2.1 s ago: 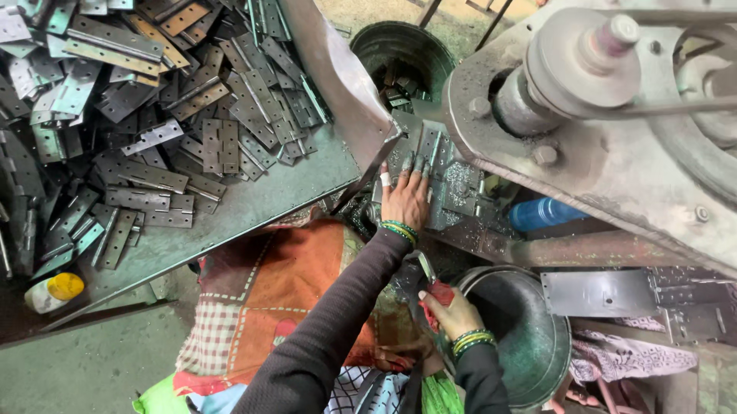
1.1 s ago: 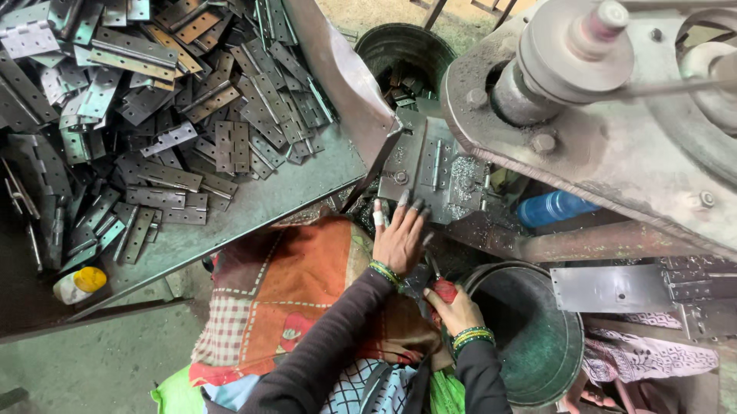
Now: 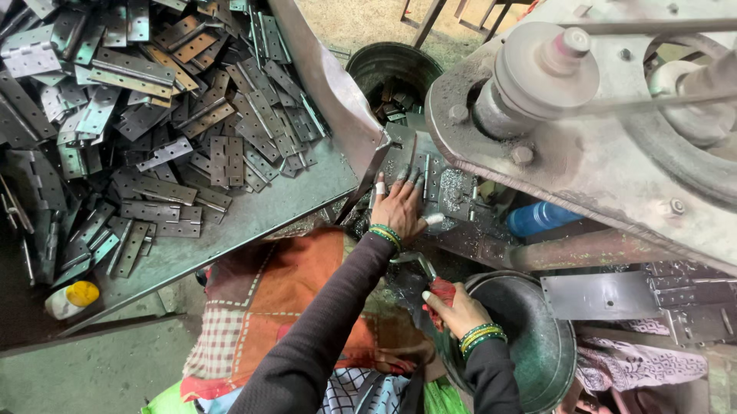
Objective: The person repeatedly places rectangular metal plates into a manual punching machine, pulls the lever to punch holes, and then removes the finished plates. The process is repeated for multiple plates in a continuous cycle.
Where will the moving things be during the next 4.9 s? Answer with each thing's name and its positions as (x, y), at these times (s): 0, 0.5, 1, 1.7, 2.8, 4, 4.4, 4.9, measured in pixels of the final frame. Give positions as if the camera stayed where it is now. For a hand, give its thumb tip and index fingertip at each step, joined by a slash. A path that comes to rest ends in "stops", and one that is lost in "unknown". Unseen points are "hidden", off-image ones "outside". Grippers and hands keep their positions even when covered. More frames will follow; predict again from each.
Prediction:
red-handled machine lever: (432, 275) (434, 276) (429, 277) (432, 278) (431, 281) (433, 278) (422, 287) (425, 287)
grey steel hinge: (424, 179) (424, 223) (418, 192) (421, 209) (423, 196) (425, 186) (427, 180) (425, 169)
left hand: (434, 219)/(416, 180) (409, 247)/(415, 223) (420, 200)/(411, 191) (427, 240)/(416, 207) (419, 219)/(417, 203) (417, 213)/(419, 199) (414, 213)/(418, 195) (416, 196)/(417, 183)
right hand: (424, 293)/(447, 291) (426, 293)/(446, 298) (422, 296)/(445, 296) (427, 297)/(444, 304) (422, 302)/(442, 303) (429, 299)/(447, 304) (413, 302)/(426, 298) (414, 304)/(432, 301)

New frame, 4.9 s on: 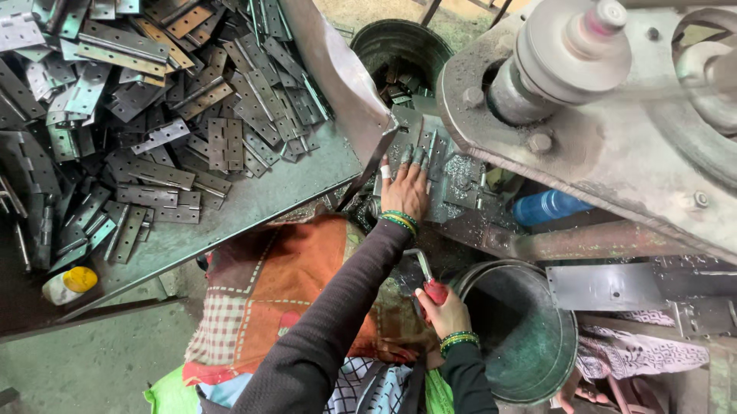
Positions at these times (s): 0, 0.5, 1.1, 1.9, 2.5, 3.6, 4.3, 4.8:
grey steel hinge: (431, 155) (431, 155) (431, 160) (432, 144) (436, 114) hidden hidden hidden
dull steel hinge: hidden hidden hidden hidden hidden (276, 118) (280, 137) (285, 161)
left hand: (421, 183)/(421, 169) (419, 198)/(421, 177) (418, 197)/(422, 174) (422, 183)/(425, 164) (431, 180)/(429, 154) (306, 138)/(265, 109) (301, 149)/(263, 129) (298, 180)/(287, 153)
right hand: (417, 292)/(434, 289) (424, 287)/(445, 288) (428, 286)/(452, 287) (420, 291)/(440, 291) (425, 290)/(439, 292) (425, 294)/(442, 297) (423, 291)/(442, 290) (420, 292)/(439, 290)

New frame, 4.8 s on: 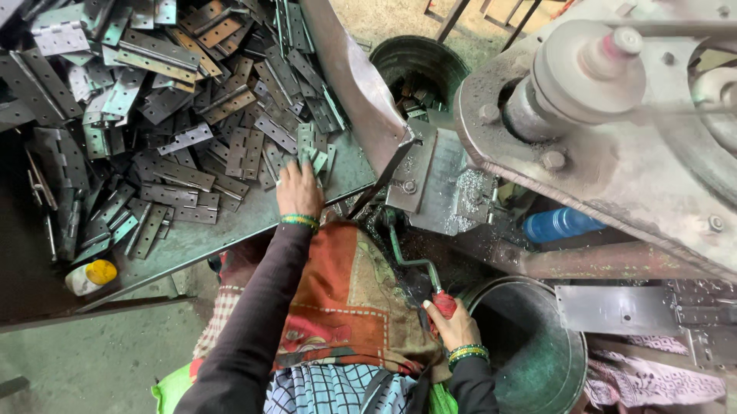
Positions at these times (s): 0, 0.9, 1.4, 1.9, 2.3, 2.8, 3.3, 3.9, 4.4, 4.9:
dull steel hinge: (299, 168) (419, 194) (433, 199) (434, 190) (437, 189) (440, 187) (443, 185) (442, 181) (443, 179) (444, 166)
left hand: (311, 187)/(302, 160) (411, 218)/(439, 204) (445, 227)/(433, 183) (437, 216)/(434, 190) (429, 211)/(431, 191) (431, 217)/(432, 199) (432, 210)/(436, 195) (431, 210)/(434, 189) (431, 206)/(432, 186) (434, 192)/(434, 175)
right hand: (426, 304)/(446, 303) (423, 303)/(436, 301) (432, 299)/(454, 302) (425, 303)/(434, 305) (425, 303)/(444, 300) (433, 300)/(454, 303) (436, 296)/(462, 296) (435, 300)/(452, 304) (424, 304)/(432, 310) (420, 304)/(436, 302)

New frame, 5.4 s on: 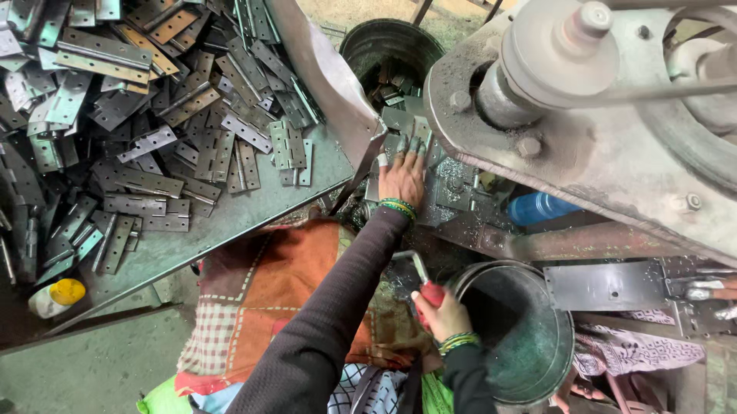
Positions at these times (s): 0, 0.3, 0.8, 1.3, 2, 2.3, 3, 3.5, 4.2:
dull steel hinge: (425, 144) (423, 139) (422, 138) (424, 138) (424, 181) (422, 180) (430, 213) (422, 190) (421, 183)
left hand: (420, 168)/(418, 149) (420, 170)/(420, 151) (419, 175)/(421, 154) (420, 176)/(422, 156) (408, 228)/(414, 203) (412, 226)/(412, 181) (418, 227)/(429, 218) (438, 210)/(435, 194) (420, 211)/(412, 170)
right hand: (414, 291)/(435, 288) (412, 294)/(426, 292) (410, 293)/(424, 290) (410, 293)/(427, 288) (421, 289)/(441, 291) (420, 290)/(439, 293) (422, 287)/(454, 284) (423, 288)/(444, 287) (417, 290)/(427, 285)

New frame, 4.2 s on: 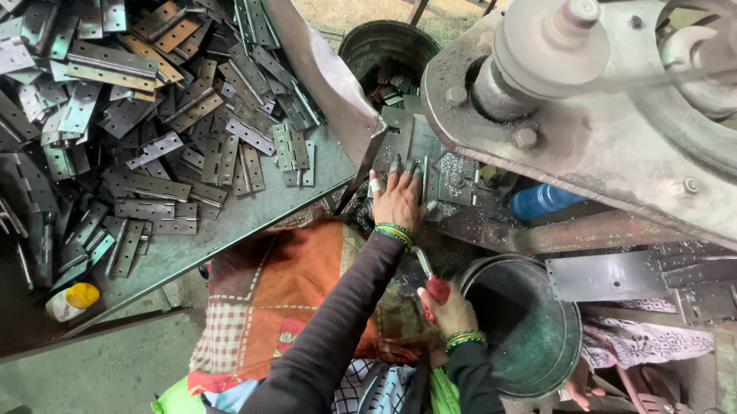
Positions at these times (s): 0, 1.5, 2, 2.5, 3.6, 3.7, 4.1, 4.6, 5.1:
dull steel hinge: (423, 181) (424, 178) (423, 179) (424, 179) (423, 176) (424, 171) (427, 164) (425, 154) (423, 140)
left hand: (422, 208)/(414, 168) (418, 209)/(415, 182) (415, 212)/(414, 186) (417, 213)/(415, 187) (414, 205)/(417, 185) (413, 200)/(415, 180) (414, 200)/(417, 181) (418, 186)/(419, 169) (420, 176)/(417, 158)
right hand: (423, 287)/(432, 282) (416, 290)/(431, 286) (417, 291)/(429, 286) (424, 289)/(446, 288) (420, 287)/(428, 299) (427, 289)/(449, 290) (418, 291)/(431, 286) stops

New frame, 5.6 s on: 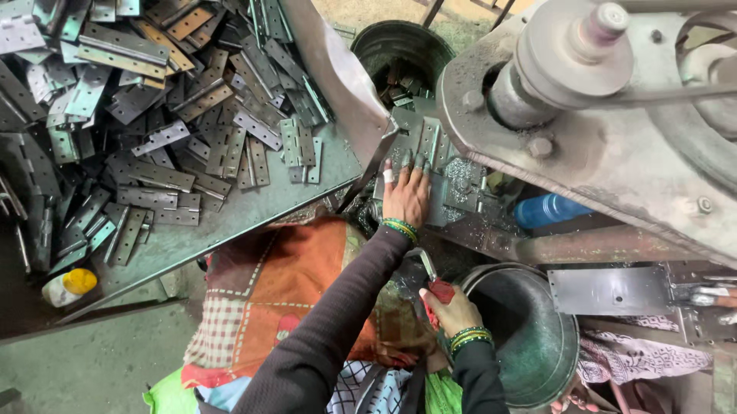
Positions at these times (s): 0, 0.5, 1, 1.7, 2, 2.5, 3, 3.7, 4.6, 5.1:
greenish steel hinge: (297, 143) (297, 143) (297, 143) (299, 137) (299, 139) (298, 139) (300, 138) (299, 157) (423, 193) (427, 186)
left hand: (426, 188)/(423, 168) (422, 198)/(425, 180) (400, 221)/(410, 203) (313, 157)/(278, 150) (312, 157)/(280, 154) (308, 156)/(282, 153) (308, 154)/(283, 146) (299, 168)/(287, 163) (427, 219)/(419, 187) (421, 214)/(423, 193)

